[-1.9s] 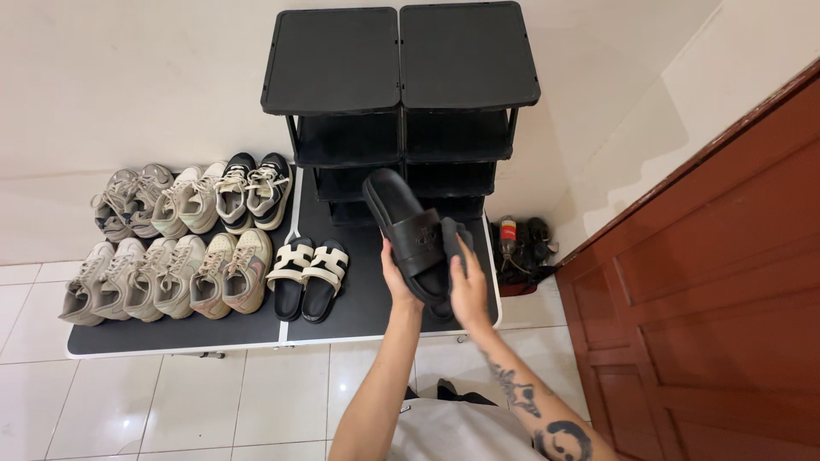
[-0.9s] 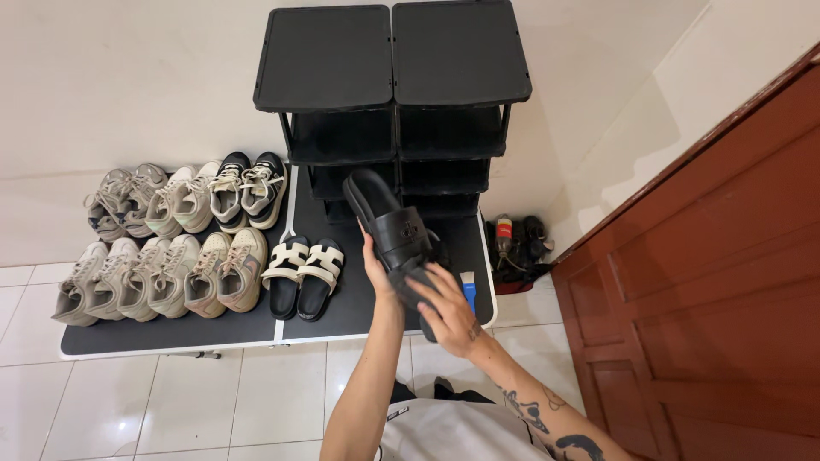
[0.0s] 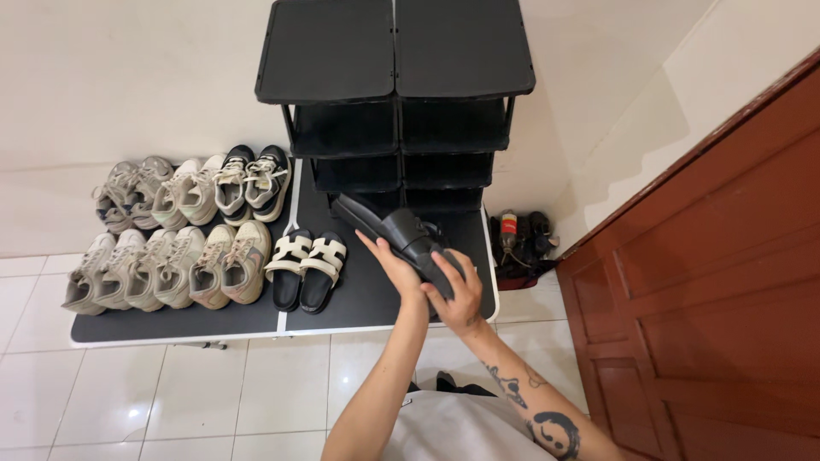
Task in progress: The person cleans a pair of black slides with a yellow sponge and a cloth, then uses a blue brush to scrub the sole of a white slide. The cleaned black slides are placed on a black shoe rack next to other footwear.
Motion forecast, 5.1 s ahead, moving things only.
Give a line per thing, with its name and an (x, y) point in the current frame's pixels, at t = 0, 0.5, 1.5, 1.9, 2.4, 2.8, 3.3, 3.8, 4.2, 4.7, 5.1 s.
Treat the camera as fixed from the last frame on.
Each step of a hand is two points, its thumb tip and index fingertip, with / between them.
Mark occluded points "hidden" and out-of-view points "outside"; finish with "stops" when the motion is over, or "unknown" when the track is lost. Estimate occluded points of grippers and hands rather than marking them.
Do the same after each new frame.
black slide: (395, 238) (389, 239) (384, 224) (363, 208) (389, 229) (374, 212) (378, 208) (390, 243) (400, 257) (412, 279) (417, 299)
gray and yellow cloth: (438, 271) (444, 270) (437, 199) (393, 233) (462, 210) (413, 231) (392, 228) (455, 228) (397, 260) (440, 205) (415, 203)
left hand: (377, 240)/(357, 230) (377, 245)/(353, 236) (348, 218)/(385, 201) (351, 225)/(394, 217) (349, 220)/(393, 204) (356, 218)/(383, 207) (372, 216)/(378, 201) (359, 213)/(395, 217) (376, 227)/(407, 227) (388, 246)/(424, 253) (398, 265)/(429, 272)
right hand: (425, 279)/(435, 253) (449, 254)/(445, 261) (448, 203)/(447, 170) (398, 267)/(387, 231) (481, 212)/(472, 194) (415, 255)/(416, 223) (397, 264)/(379, 233) (472, 240)/(459, 211) (408, 288)/(387, 266) (452, 242)/(440, 215) (425, 217)/(413, 196)

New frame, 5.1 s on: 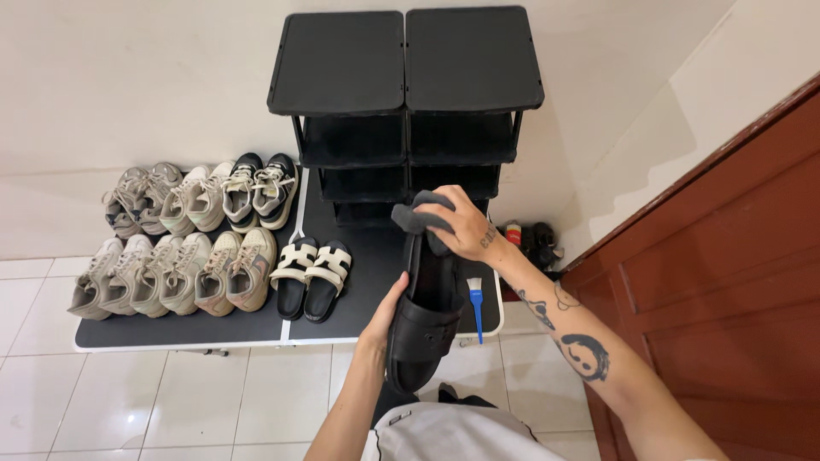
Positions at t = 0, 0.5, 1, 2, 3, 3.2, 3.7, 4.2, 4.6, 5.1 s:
black slide: (423, 311) (419, 319) (406, 282) (404, 260) (393, 233) (402, 247) (388, 214) (381, 241) (403, 288) (398, 280)
gray and yellow cloth: (423, 216) (415, 259) (464, 202) (435, 228) (404, 261) (370, 307) (385, 260) (425, 319) (398, 239) (455, 170)
left hand: (405, 276)/(435, 285) (400, 277)/(426, 280) (371, 265)/(409, 258) (364, 243)/(407, 231) (368, 232)/(413, 223) (373, 237)/(421, 234) (373, 238)/(410, 228) (355, 223)/(393, 222) (390, 251)/(409, 245) (372, 260)/(401, 255)
right hand: (432, 230)/(421, 209) (427, 284)/(398, 261) (475, 187)/(465, 183) (448, 243)/(442, 217) (405, 286)/(387, 256) (382, 344)/(361, 319) (395, 286)/(373, 257) (455, 325)/(417, 311) (425, 253)/(387, 245) (464, 169)/(463, 153)

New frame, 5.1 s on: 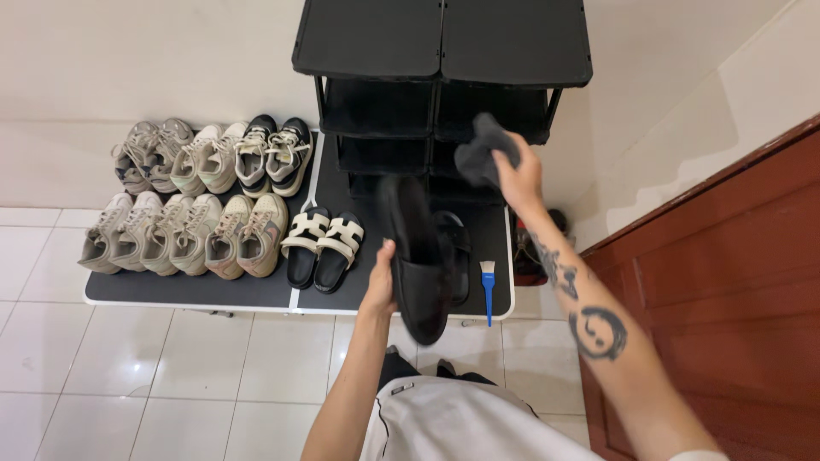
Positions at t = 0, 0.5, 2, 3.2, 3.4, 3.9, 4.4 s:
black slide: (416, 260) (419, 254) (411, 243) (414, 250) stops
gray and yellow cloth: (484, 151) (440, 302) (558, 248) (502, 226) (491, 229) stops
left hand: (391, 238)/(419, 236) (404, 250)/(396, 227) (409, 265)/(402, 256) (384, 284)/(382, 280) (387, 287)/(380, 280) (409, 275)/(384, 265) (406, 282)/(394, 264)
right hand: (495, 151)/(495, 134) (470, 274)/(449, 276) (561, 240)/(567, 239) (494, 229)/(509, 206) (480, 240)/(499, 211) (455, 274)/(468, 261) (449, 271)/(465, 251)

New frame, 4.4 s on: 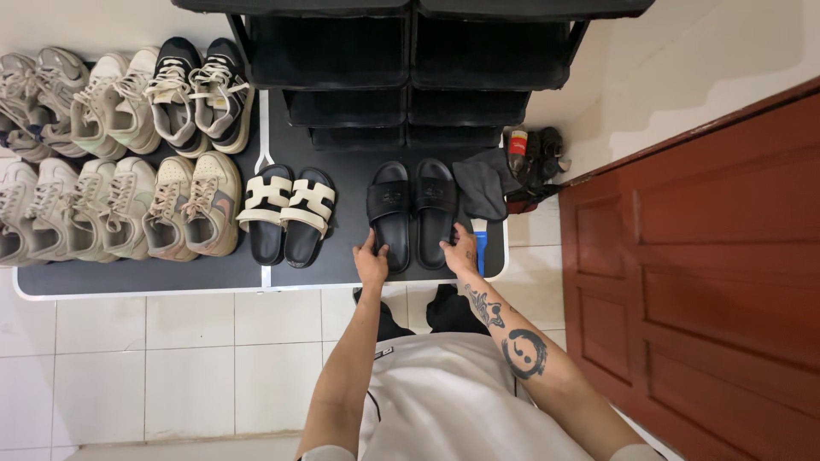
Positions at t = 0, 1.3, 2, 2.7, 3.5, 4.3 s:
black slide: (389, 214) (358, 187) (341, 143) (336, 128) (337, 116) (338, 116)
black slide: (436, 211) (400, 184) (376, 138) (368, 128) (373, 116) (373, 115)
left hand: (387, 245)/(371, 225) (353, 223)/(341, 213) (337, 161)/(327, 153) (333, 124)/(317, 114) (348, 145)/(317, 104) (349, 138)/(319, 104)
right hand: (436, 236)/(453, 210) (418, 211)/(420, 200) (390, 147)/(394, 137) (380, 122)/(393, 114) (376, 138)/(398, 106) (375, 134)/(397, 103)

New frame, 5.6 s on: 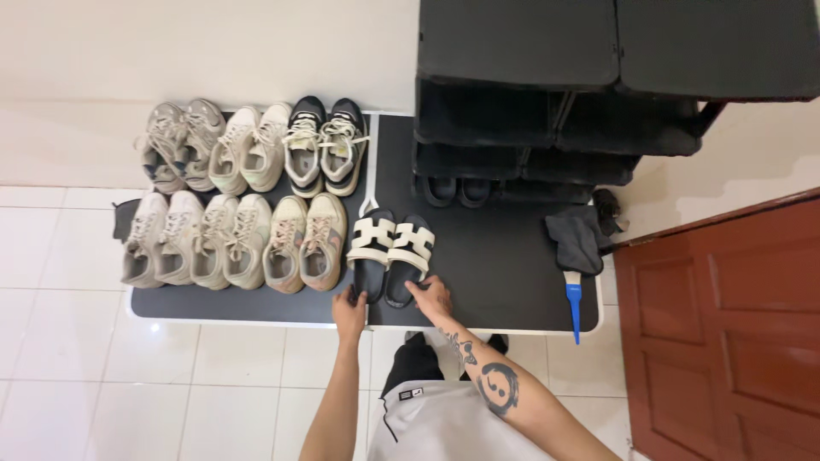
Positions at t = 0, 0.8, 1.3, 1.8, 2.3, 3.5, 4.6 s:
white-strapped slide with black sole: (370, 254) (409, 259) (464, 259) (470, 269) stops
white-strapped slide with black sole: (409, 259) (447, 261) (497, 262) (497, 262) (497, 262) (496, 270) (578, 331)
blue brush: (574, 301) (574, 301) (574, 301) (574, 301) (574, 301) (585, 313) (661, 318)
left hand: (367, 288)/(351, 279) (411, 296)/(393, 282) (453, 301)/(436, 283) (450, 325)/(444, 313) (480, 315)/(457, 308) (481, 303)/(469, 295) (514, 337)/(525, 323)
right hand: (407, 280)/(422, 281) (448, 283)/(455, 289) (508, 286)/(508, 287) (564, 258)/(581, 227) (555, 315)/(566, 294) (575, 311)/(569, 304) (657, 317)/(656, 310)

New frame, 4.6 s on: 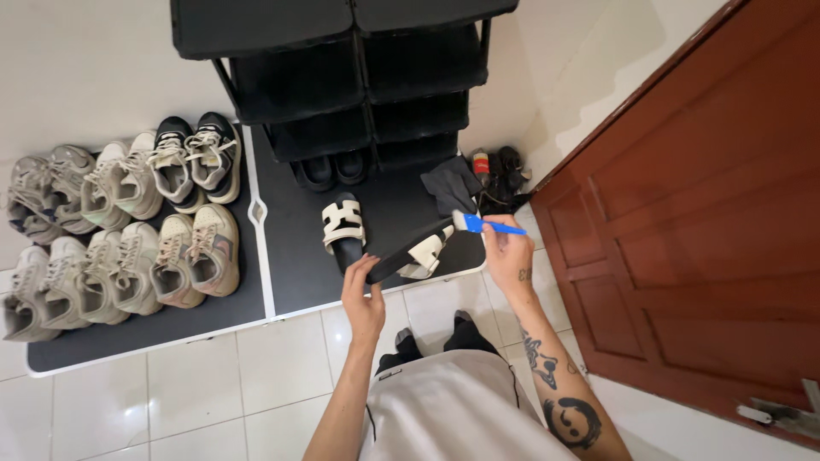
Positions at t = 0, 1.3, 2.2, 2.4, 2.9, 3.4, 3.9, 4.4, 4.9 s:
white-strapped slide with black sole: (413, 252) (497, 221) (493, 204) (491, 201) (499, 195) (493, 196) (485, 195) (482, 200) (485, 205)
blue brush: (487, 225) (566, 204) (565, 175) (560, 188) (528, 221) (518, 220) (534, 221) (550, 205) (584, 182)
left hand: (376, 278)/(376, 261) (459, 246)/(452, 233) (457, 232)/(447, 229) (463, 228)/(451, 227) (476, 232)/(461, 224) (471, 231)/(455, 225) (464, 225)/(447, 215) (447, 231)/(449, 223) (442, 236)/(449, 227)
right hand: (487, 226)/(487, 222) (564, 204)/(558, 198) (565, 175)/(559, 167) (559, 191)/(554, 182) (526, 224)/(517, 217) (520, 224)/(509, 214) (533, 224)/(524, 216) (549, 207)/(543, 198) (585, 184)/(579, 173)

